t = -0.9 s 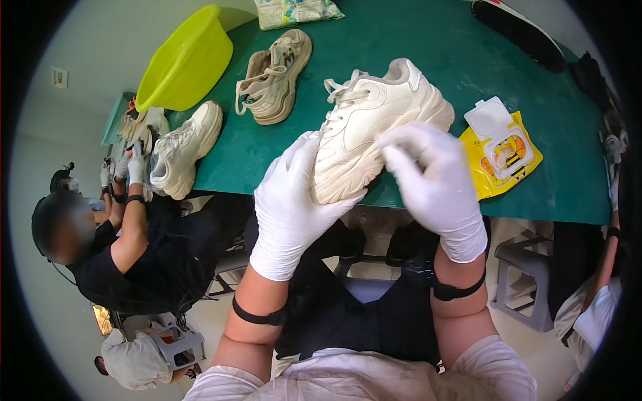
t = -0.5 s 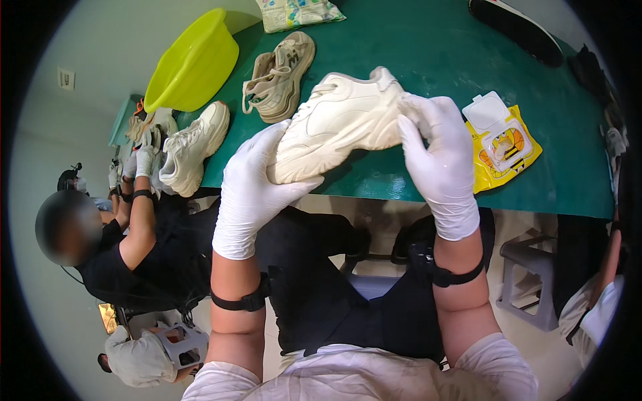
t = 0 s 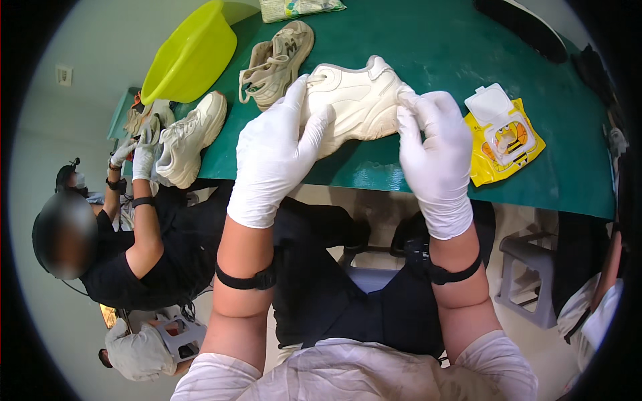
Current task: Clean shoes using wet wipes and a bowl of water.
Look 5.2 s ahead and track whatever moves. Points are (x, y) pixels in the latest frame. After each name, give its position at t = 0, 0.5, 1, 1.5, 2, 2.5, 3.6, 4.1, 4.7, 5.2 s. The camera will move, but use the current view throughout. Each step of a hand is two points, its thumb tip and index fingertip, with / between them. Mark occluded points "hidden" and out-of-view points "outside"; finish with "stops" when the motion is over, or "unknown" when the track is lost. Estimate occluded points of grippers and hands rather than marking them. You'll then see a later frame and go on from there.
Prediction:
white chunky sneaker with black lettering: (344, 108) (350, 103) (344, 99) (347, 99) (358, 113) (357, 122) (360, 113) (360, 113) (378, 114) (366, 119)
crumpled white wet wipe: (406, 101) (394, 139) (381, 96) (376, 133) (391, 142) (405, 150) (445, 114) (441, 107) (441, 115) (422, 132)
left hand: (332, 111)/(302, 78) (327, 97)/(301, 76) (329, 88)/(300, 73) (323, 95)/(299, 75) (345, 124)/(314, 102) (347, 154)/(315, 116) (310, 118)/(320, 86) (407, 297)/(400, 268) (400, 166)/(383, 101) (390, 175)/(361, 114)
right hand: (402, 112)/(401, 97) (397, 124)/(397, 122) (375, 110)/(370, 97) (386, 122)/(381, 109) (416, 106)/(418, 107) (413, 118)/(413, 116) (452, 101)/(452, 105) (451, 84)/(447, 87) (428, 111)/(428, 107) (422, 136)/(420, 132)

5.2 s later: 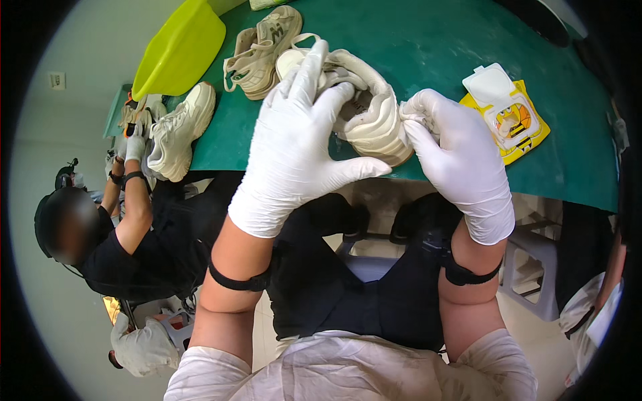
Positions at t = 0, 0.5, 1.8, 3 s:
white chunky sneaker with black lettering: (356, 103) (328, 112) (368, 86) (389, 72)
crumpled white wet wipe: (413, 114) (401, 94) (390, 90) (362, 77)
left hand: (379, 161)/(346, 97) (338, 152)/(328, 122) (293, 96)/(293, 75) (319, 95)/(320, 81)
right hand: (413, 118)/(411, 114) (405, 91)/(405, 88) (393, 102)/(383, 91) (361, 98)/(352, 78)

